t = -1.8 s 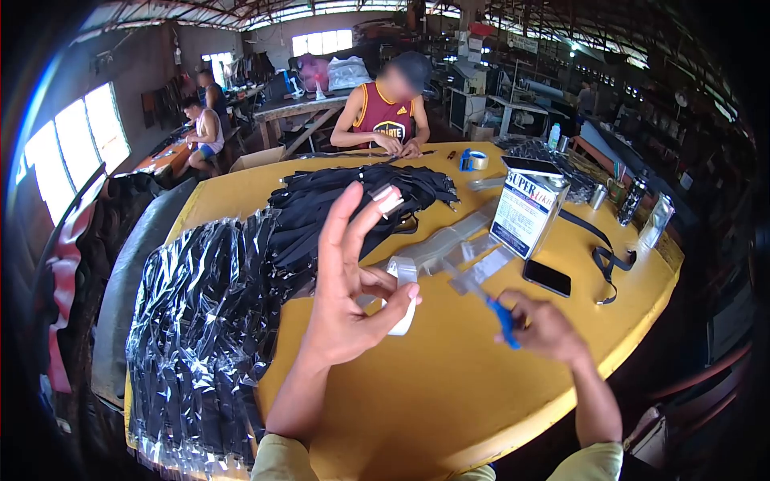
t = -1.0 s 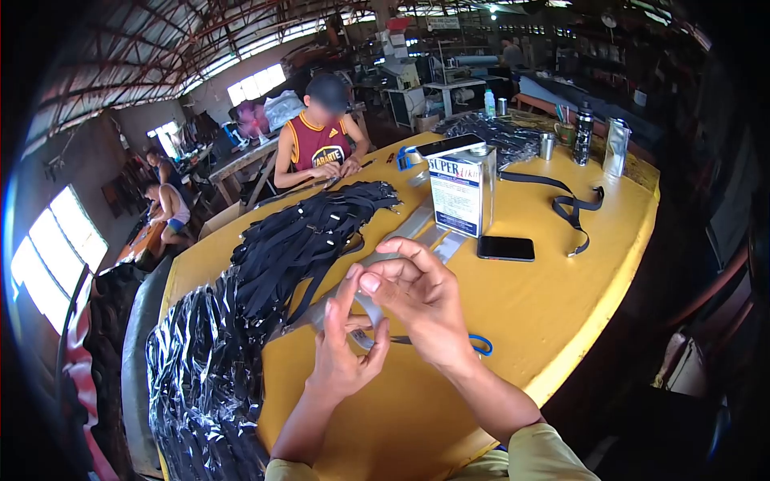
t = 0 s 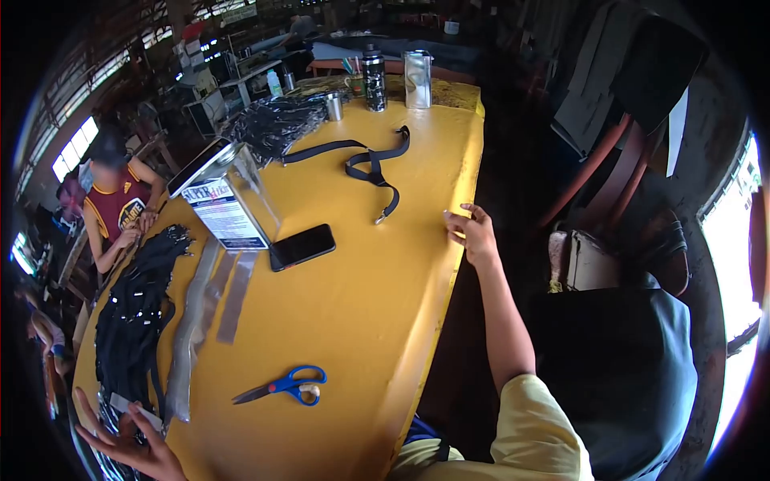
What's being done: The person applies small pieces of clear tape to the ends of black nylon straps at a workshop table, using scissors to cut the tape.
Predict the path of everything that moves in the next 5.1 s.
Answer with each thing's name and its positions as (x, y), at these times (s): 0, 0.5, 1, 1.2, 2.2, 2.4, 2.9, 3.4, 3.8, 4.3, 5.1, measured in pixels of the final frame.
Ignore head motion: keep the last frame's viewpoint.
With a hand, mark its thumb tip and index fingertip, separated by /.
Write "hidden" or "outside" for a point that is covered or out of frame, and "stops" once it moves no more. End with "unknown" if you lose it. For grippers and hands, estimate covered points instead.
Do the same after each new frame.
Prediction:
roll of clear tape: (136, 416) hidden hidden hidden (107, 448) (101, 457) hidden hidden hidden (105, 435) (122, 464)
small piece of clear tape: (448, 216) (463, 182) (461, 182) (460, 183) hidden hidden hidden hidden hidden hidden hidden
right hand: (447, 213)/(461, 205) (461, 181)/(473, 177) (458, 180)/(468, 181) (458, 183)/(468, 189) outside/(140, 448) unknown

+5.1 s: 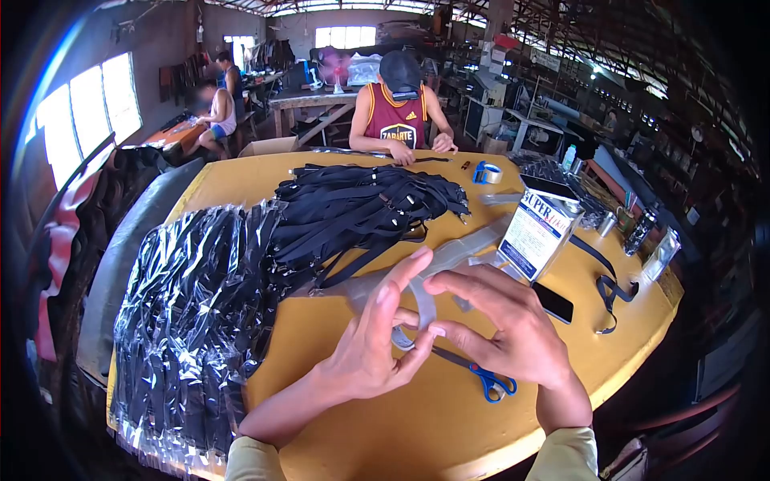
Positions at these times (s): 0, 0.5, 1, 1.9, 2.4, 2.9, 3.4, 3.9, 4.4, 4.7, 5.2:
blue-handled scissors: (476, 369) (476, 369) (476, 369) (476, 369) (476, 369) (476, 369) (478, 369) (486, 366) (539, 318) (526, 313) (513, 313)
roll of clear tape: (413, 314) (427, 319) (417, 306) (419, 326) (426, 334) (424, 336) (420, 320) (412, 328) (409, 325) (409, 330) (409, 336)
left hand: (429, 327)/(381, 269) (436, 334)/(386, 249) (434, 320)/(393, 227) (430, 318)/(408, 243) (437, 324)/(399, 240) (431, 318)/(399, 236) (425, 318)/(385, 228) (418, 325)/(382, 226) (411, 322)/(369, 220) (416, 328)/(372, 221) (419, 334)/(376, 223)
right hand: (447, 329)/(434, 279) (454, 313)/(445, 288) (461, 322)/(441, 287) (457, 295)/(450, 231) (463, 284)/(458, 207) (471, 282)/(488, 237) (498, 381)/(496, 364) (515, 379)/(503, 355) (562, 361)/(558, 310) (551, 355)/(545, 306) (546, 347)/(533, 304)

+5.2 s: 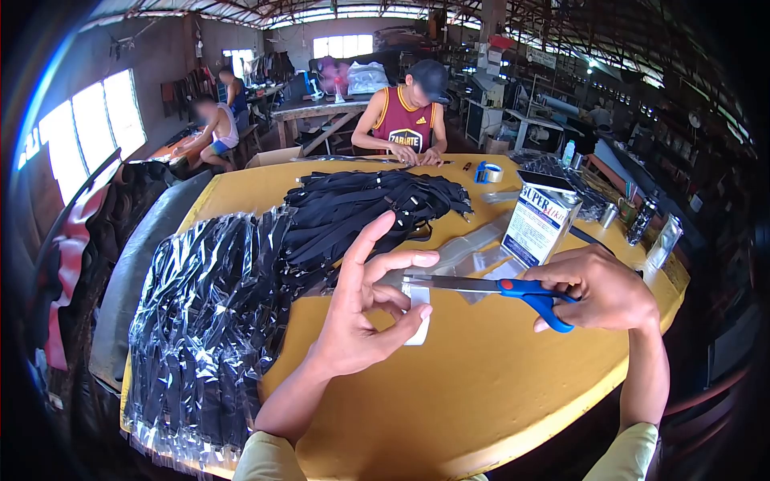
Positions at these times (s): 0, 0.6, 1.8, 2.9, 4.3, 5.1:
blue-handled scissors: (507, 286) (502, 287) (474, 364) stops
roll of clear tape: (414, 311) (410, 314) (414, 306) (385, 284) hidden hidden
small piece of clear tape: hidden (409, 234) (429, 243) (446, 267) (644, 342) (646, 339)
left hand: (423, 312)/(380, 212) (415, 306)/(366, 203) (436, 310)/(410, 254) (425, 299)/(422, 264) (433, 254)/(367, 189) (416, 248)/(354, 192)
right hand: (543, 321)/(528, 282) (529, 328)/(520, 286) (434, 255)/(444, 225) (455, 276)/(493, 226) (645, 339)/(653, 343) (645, 337)/(647, 342)

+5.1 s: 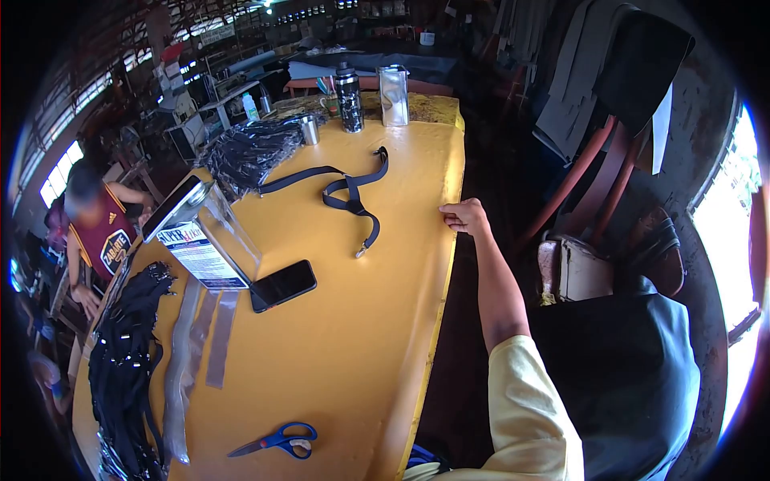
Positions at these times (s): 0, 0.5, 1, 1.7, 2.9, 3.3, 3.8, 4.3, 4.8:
blue-handled scissors: (276, 440) (276, 440) (276, 440) (276, 440) (276, 440) (276, 440) (273, 438) (273, 432) (162, 423)
right hand: (439, 209)/(447, 210) (445, 212)/(458, 210) (202, 301)/(186, 270) unknown

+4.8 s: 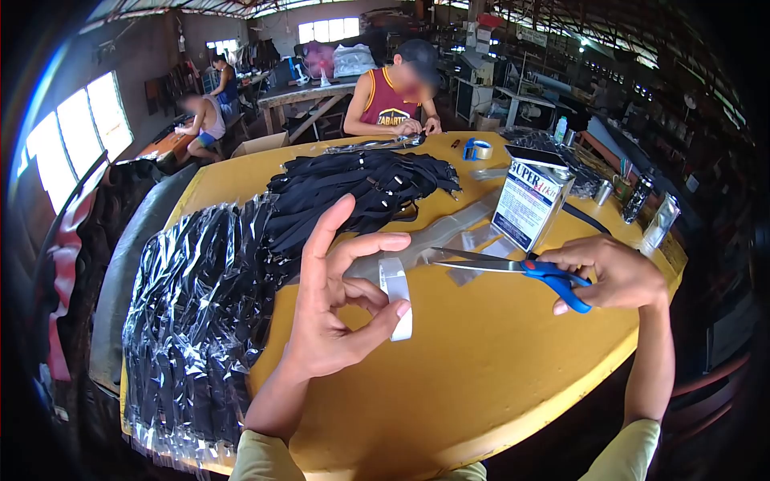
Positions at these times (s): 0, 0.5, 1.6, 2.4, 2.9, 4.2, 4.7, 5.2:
blue-handled scissors: (527, 267) (505, 266) (494, 277) (473, 346) stops
roll of clear tape: (395, 301) (397, 307) (383, 309) (446, 322) hidden hidden (447, 295) (421, 298)
small piece of clear tape: hidden hidden (364, 207) (453, 265) (610, 333) (638, 325) hidden hidden
left hand: (397, 302)/(339, 195) (403, 309)/(342, 198) (390, 302)/(313, 189) (444, 330)/(440, 265) (380, 254)/(333, 193) (452, 263)/(393, 182) (439, 294)/(391, 219) (433, 323)/(400, 259)
right hand: (554, 316)/(539, 264) (545, 303)/(521, 260) (518, 317)/(505, 271) (461, 278)/(476, 246) (613, 331)/(621, 332) (639, 324)/(636, 337) (638, 302)/(641, 299) (461, 297)/(458, 249)

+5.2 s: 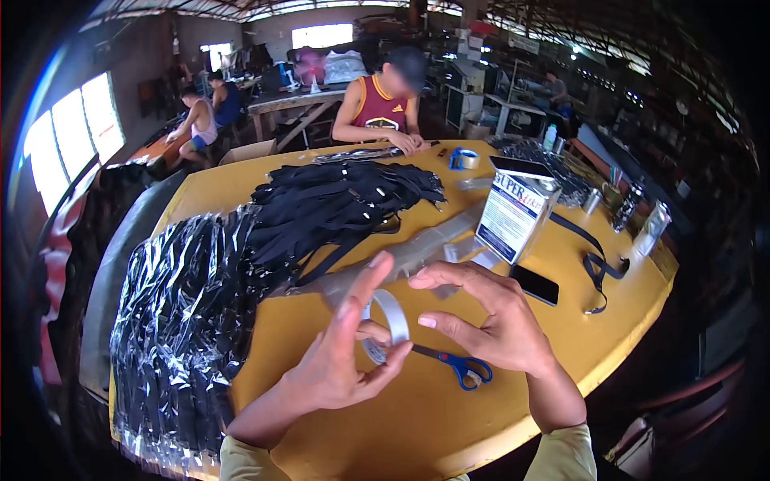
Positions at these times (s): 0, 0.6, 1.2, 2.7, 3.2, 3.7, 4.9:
blue-handled scissors: (450, 360) (450, 360) (450, 360) (448, 358) (472, 367) (541, 312) (510, 319)
roll of clear tape: (384, 326) (385, 322) (378, 313) (394, 334) (384, 337) (402, 342) (414, 355)
left hand: (402, 346)/(352, 293) (408, 344)/(367, 245) (400, 321)/(372, 237) (405, 336)/(342, 241) (405, 343)/(351, 249) (411, 348)/(367, 250) (421, 356)/(381, 259)
right hand: (430, 321)/(426, 273) (416, 299)/(410, 277) (424, 306)/(419, 280) (470, 378)/(465, 357) (496, 383)/(485, 363) (566, 360)/(552, 306) (554, 352)/(527, 312)

